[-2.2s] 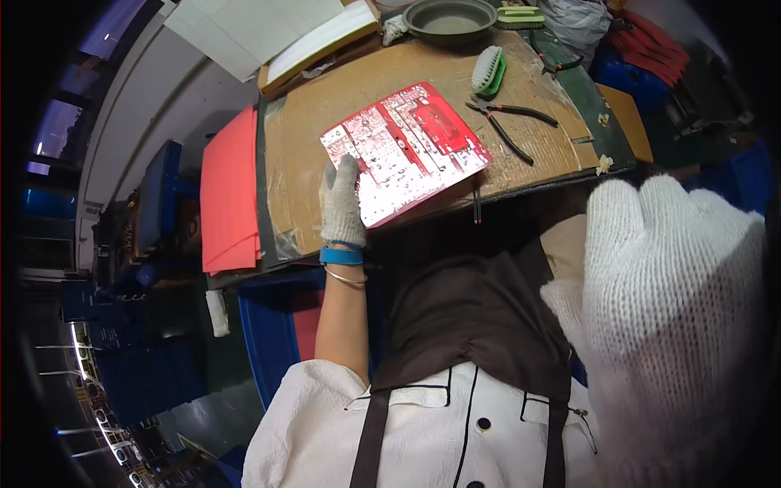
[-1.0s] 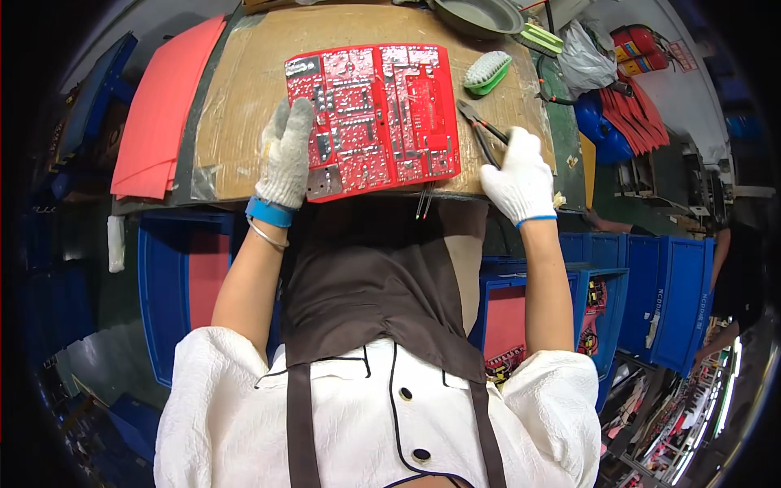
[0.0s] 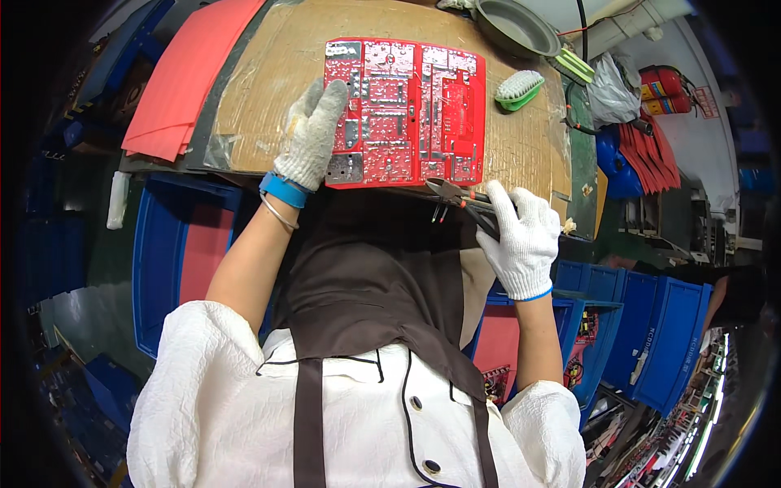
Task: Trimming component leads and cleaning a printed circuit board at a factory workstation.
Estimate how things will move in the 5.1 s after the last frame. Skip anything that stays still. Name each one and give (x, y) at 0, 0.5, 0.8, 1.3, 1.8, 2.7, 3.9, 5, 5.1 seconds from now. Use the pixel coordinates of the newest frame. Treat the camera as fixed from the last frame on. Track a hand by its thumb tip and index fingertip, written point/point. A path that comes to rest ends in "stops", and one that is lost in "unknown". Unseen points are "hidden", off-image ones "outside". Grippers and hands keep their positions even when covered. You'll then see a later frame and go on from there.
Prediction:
black-handled diagonal cutters: (466, 203) (482, 195) (448, 206) (441, 222) (413, 225) (442, 219) (468, 218) (407, 221) (405, 226)
right hand: (484, 234)/(491, 186) (482, 232)/(494, 193) (463, 236)/(474, 185) (431, 255)/(454, 214) (414, 259)/(434, 217) (430, 253)/(453, 213) (457, 253)/(482, 216) (405, 261)/(425, 213) (400, 262)/(419, 215)

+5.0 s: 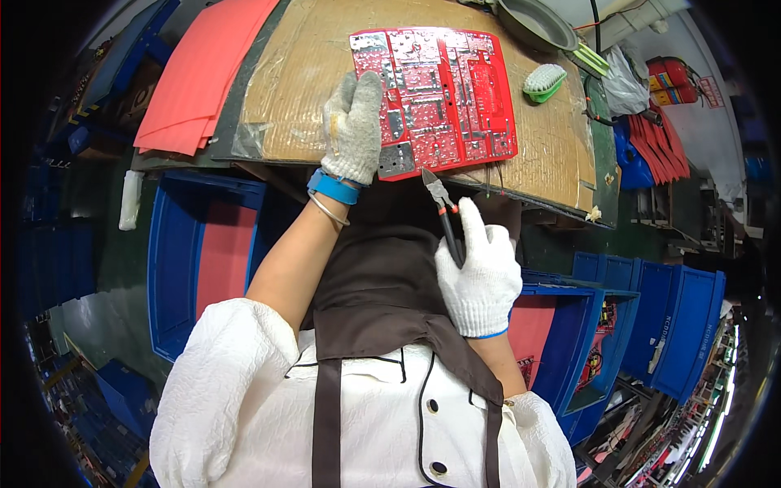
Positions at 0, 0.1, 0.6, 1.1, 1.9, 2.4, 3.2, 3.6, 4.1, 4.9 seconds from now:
black-handled diagonal cutters: (447, 210) (445, 215) (438, 213) (435, 211) (451, 214) (435, 219) (439, 219) (463, 204) (439, 142) (445, 118)
left hand: (368, 76)/(382, 80) (369, 76)/(384, 80) (369, 79)/(383, 83) (368, 78)/(383, 82) (368, 77)/(382, 80) (369, 77)/(383, 80) (367, 81)/(379, 86) (360, 82)/(379, 87) (350, 85)/(378, 96) (355, 81)/(387, 86)
right hand: (445, 249)/(466, 201) (441, 251)/(461, 204) (434, 250)/(455, 205) (432, 252)/(453, 204) (438, 251)/(461, 208) (433, 254)/(453, 208) (432, 253)/(455, 212) (449, 241)/(478, 199) (443, 185)/(458, 127) (478, 145)/(458, 95)

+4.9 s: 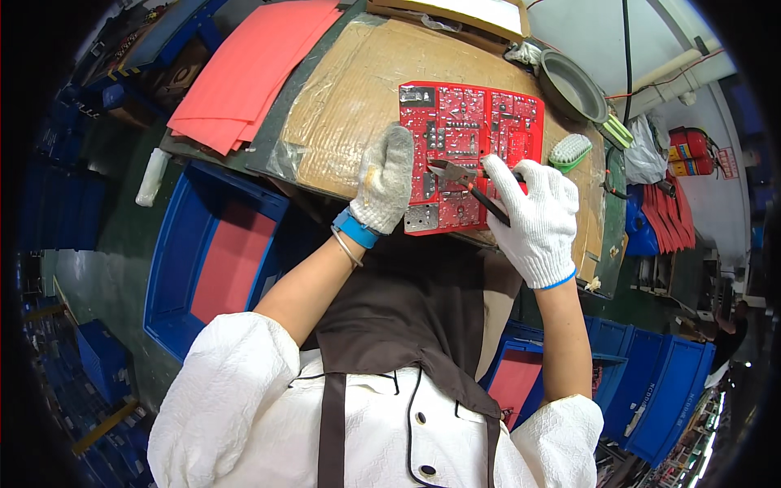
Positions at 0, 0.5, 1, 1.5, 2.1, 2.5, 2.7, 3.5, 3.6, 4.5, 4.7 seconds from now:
black-handled diagonal cutters: (473, 181) (476, 176) (477, 172) (481, 166) (471, 188) (476, 174) (476, 172) (512, 146) (506, 146) (500, 140) (525, 128)
right hand: (498, 210)/(490, 162) (506, 204)/(490, 156) (504, 191)/(487, 151) (507, 196)/(496, 153) (496, 209)/(489, 174) (500, 200)/(496, 157) (501, 200)/(495, 156) (523, 180)/(529, 138) (522, 176)/(526, 135) (524, 164)/(520, 127) (534, 157)/(538, 129)

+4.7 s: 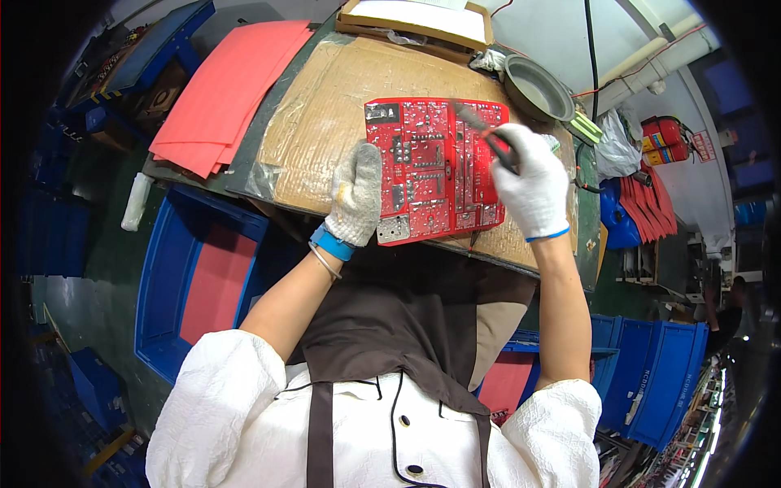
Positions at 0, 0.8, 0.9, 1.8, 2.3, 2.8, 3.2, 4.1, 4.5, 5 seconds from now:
black-handled diagonal cutters: (487, 132) (491, 146) (490, 144) (483, 146) (492, 151) (495, 159) (495, 158) (513, 179) (508, 172) (511, 166)
right hand: (498, 159)/(500, 131) (508, 166)/(507, 127) (507, 161)/(505, 123) (503, 164)/(496, 135) (516, 170)/(510, 137) (518, 180)/(514, 150) (517, 175)/(512, 145) (525, 204)/(531, 171) (527, 192)/(529, 163) (530, 178)/(526, 151)

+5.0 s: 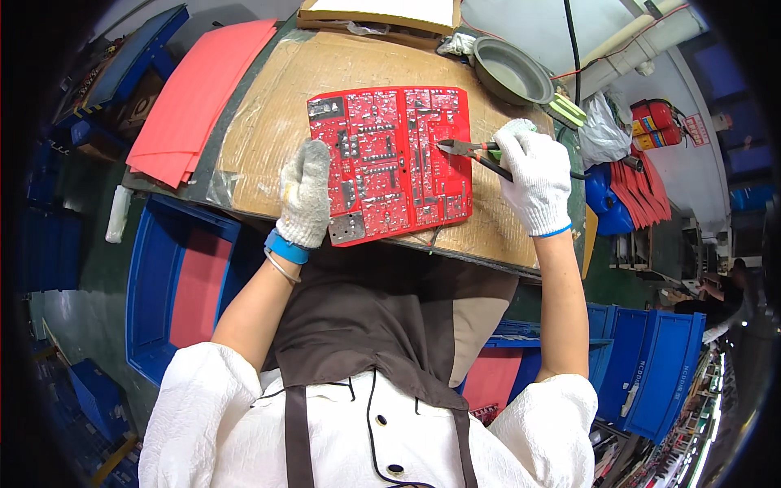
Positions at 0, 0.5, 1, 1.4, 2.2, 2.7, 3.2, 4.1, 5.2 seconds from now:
red printed circuit board: (393, 162) (393, 162) (393, 163) (393, 162) (393, 161) (392, 163) (392, 162) (393, 163) (526, 162)
black-handled diagonal cutters: (481, 154) (481, 165) (498, 154) (478, 193) (482, 170) (479, 176) (487, 166) (479, 168) (522, 175)
left hand: (315, 144)/(334, 153) (317, 142)/(336, 151) (315, 143)/(332, 152) (315, 144)/(333, 150) (316, 143)/(331, 153) (316, 144)/(333, 152) (317, 145)/(333, 152) (319, 145)/(334, 152) (437, 200)/(465, 183)
right hand: (503, 166)/(496, 137) (502, 181)/(500, 152) (503, 181)/(504, 156) (488, 215)/(499, 180) (501, 191)/(493, 162) (509, 189)/(498, 159) (504, 183)/(500, 156) (507, 180)/(493, 151) (513, 193)/(515, 173)

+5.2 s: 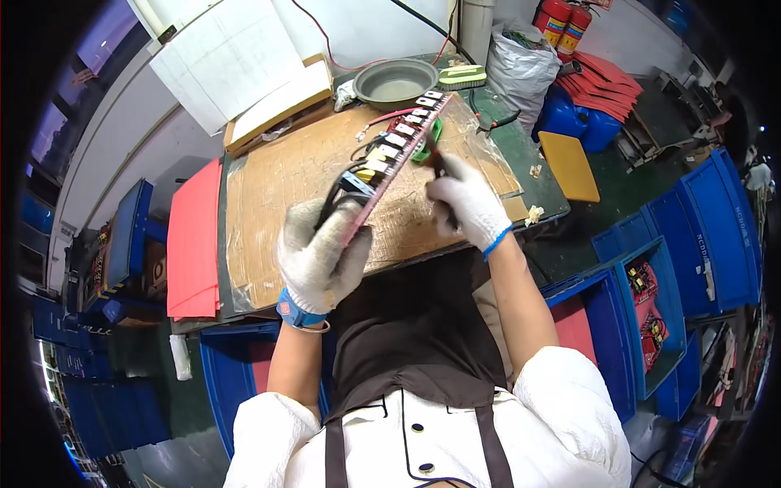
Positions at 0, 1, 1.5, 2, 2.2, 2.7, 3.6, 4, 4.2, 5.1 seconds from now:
red printed circuit board: (388, 159) (409, 226) (408, 224) (405, 237) (405, 240) (399, 242) (414, 204) hidden hidden hidden
black-handled diagonal cutters: (436, 159) (491, 215) (471, 222) (481, 216) (453, 228) (425, 232) (535, 201) (661, 186) (704, 217) (723, 239)
left hand: (353, 225)/(345, 206) (324, 283)/(334, 287) (356, 210)/(357, 210) (366, 243)/(350, 234) (365, 244)/(347, 234) (363, 249)/(344, 236) (330, 239)/(331, 235) (411, 149)/(423, 141) (451, 120)/(457, 119) (509, 108)/(504, 114)
right hand: (435, 177)/(432, 161) (464, 237)/(476, 219) (453, 248)/(463, 220) (466, 245)/(488, 207) (447, 259)/(461, 213) (428, 258)/(438, 216) (528, 217)/(545, 197) (659, 202)/(667, 192) (702, 231)/(708, 222) (722, 243)/(727, 239)

